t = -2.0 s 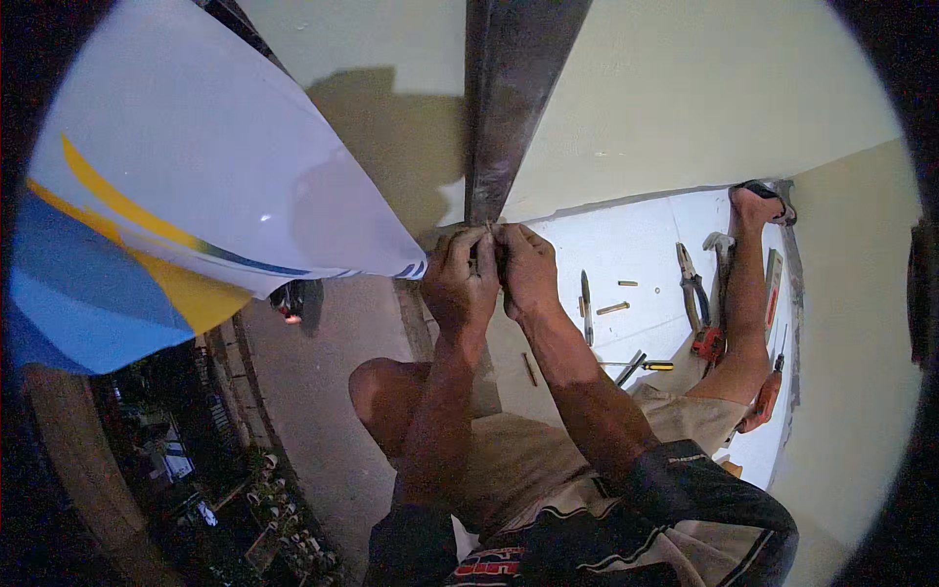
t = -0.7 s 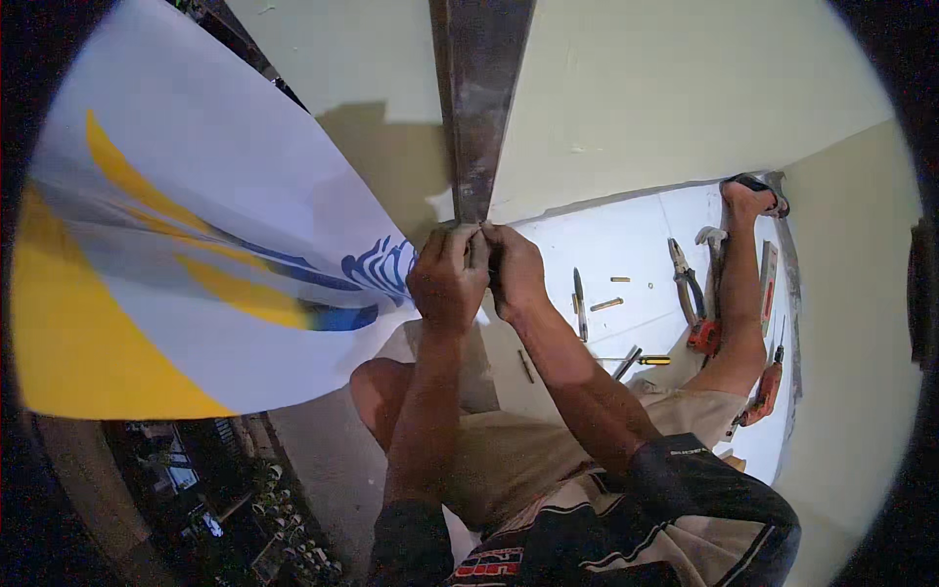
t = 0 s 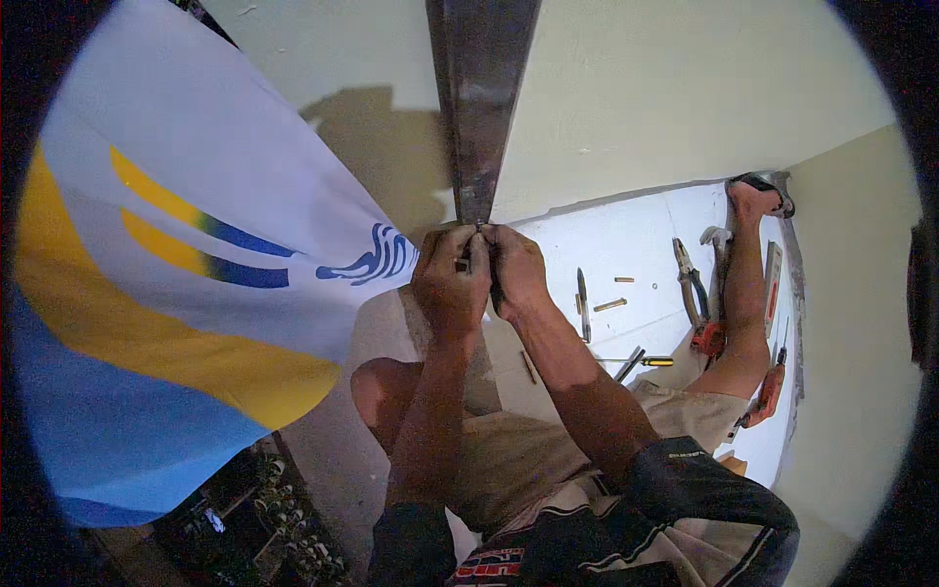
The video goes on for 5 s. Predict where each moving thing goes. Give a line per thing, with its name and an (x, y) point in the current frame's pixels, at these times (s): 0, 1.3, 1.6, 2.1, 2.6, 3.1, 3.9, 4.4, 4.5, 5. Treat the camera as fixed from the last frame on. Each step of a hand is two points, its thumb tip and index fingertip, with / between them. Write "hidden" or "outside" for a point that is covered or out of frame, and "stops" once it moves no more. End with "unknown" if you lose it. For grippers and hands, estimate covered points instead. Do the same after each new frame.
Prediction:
left hand: (476, 239)/(470, 230) (461, 236)/(456, 233) (448, 230)/(444, 233) (471, 234)/(482, 244) (470, 229)/(482, 239) (469, 230)/(486, 233) (474, 226)/(486, 228) (470, 225)/(490, 228) (472, 225)/(488, 229) (475, 228)/(489, 236)
right hand: (492, 226)/(475, 232) (486, 228)/(466, 242) (484, 224)/(488, 241) (537, 263)/(525, 277) (546, 297)/(540, 313) (531, 298)/(528, 314) (522, 254)/(518, 271) (500, 235)/(505, 242) (499, 235)/(506, 235) (498, 233)/(501, 227)

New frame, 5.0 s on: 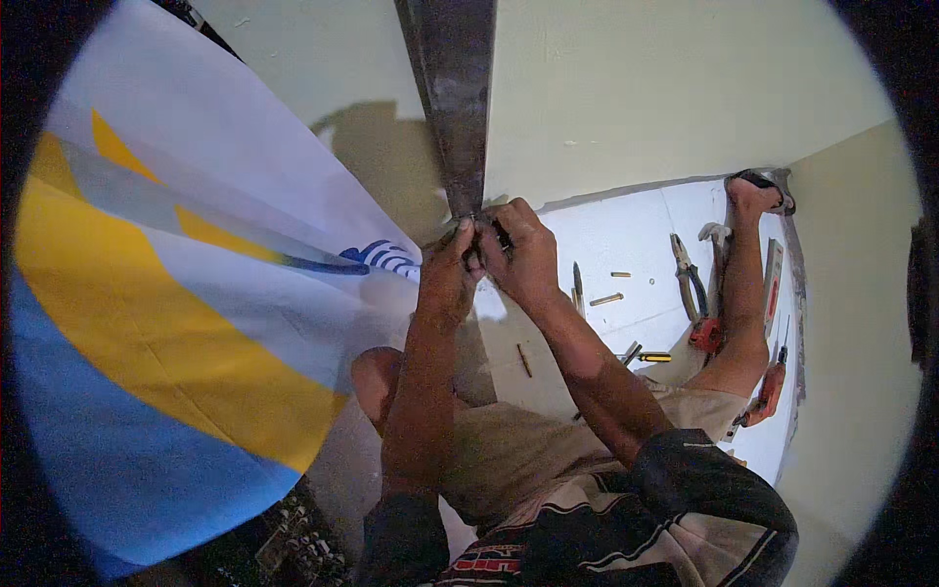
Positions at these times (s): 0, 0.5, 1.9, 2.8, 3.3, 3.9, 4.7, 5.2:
T-handle socket wrench: (627, 355) (627, 355) (627, 355) (627, 355) (627, 355) (563, 336) (564, 340) (524, 363)
left hand: (469, 221)/(483, 229) (465, 225)/(484, 237) (472, 216)/(480, 229) (463, 219)/(481, 227) (447, 225)/(459, 224) (457, 220)/(476, 219) stops
right hand: (491, 226)/(494, 220) (487, 225)/(492, 218) (509, 243)/(512, 256) (513, 265)/(516, 276) (595, 286)/(594, 293) (562, 346)/(567, 332) (561, 343)/(567, 329) (519, 344)/(517, 324)

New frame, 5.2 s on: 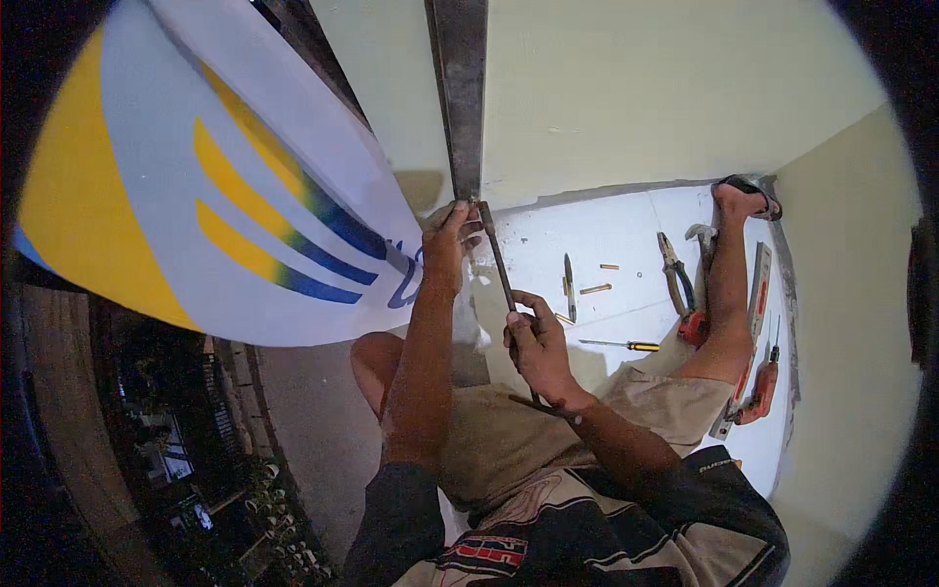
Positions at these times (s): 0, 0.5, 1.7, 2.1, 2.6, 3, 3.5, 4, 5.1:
T-handle socket wrench: (511, 305) (492, 302) (497, 321) (510, 316) (518, 310) (511, 314) (498, 309) (531, 310) (537, 293)
left hand: (461, 206)/(470, 205) (463, 207)/(475, 206) (476, 211)/(476, 205) (486, 212)/(474, 204) (480, 211)/(475, 202) (482, 210)/(480, 202) (480, 209)/(476, 202) (454, 203)/(467, 199) (456, 205)/(468, 205)
right hand: (511, 314)/(509, 299) (493, 315)/(492, 302) (498, 403)/(501, 377) (504, 398)/(499, 380) (563, 367)/(537, 348) (541, 366)/(511, 379) (511, 363)/(525, 336) (542, 365)/(526, 377) (556, 335)/(552, 300)

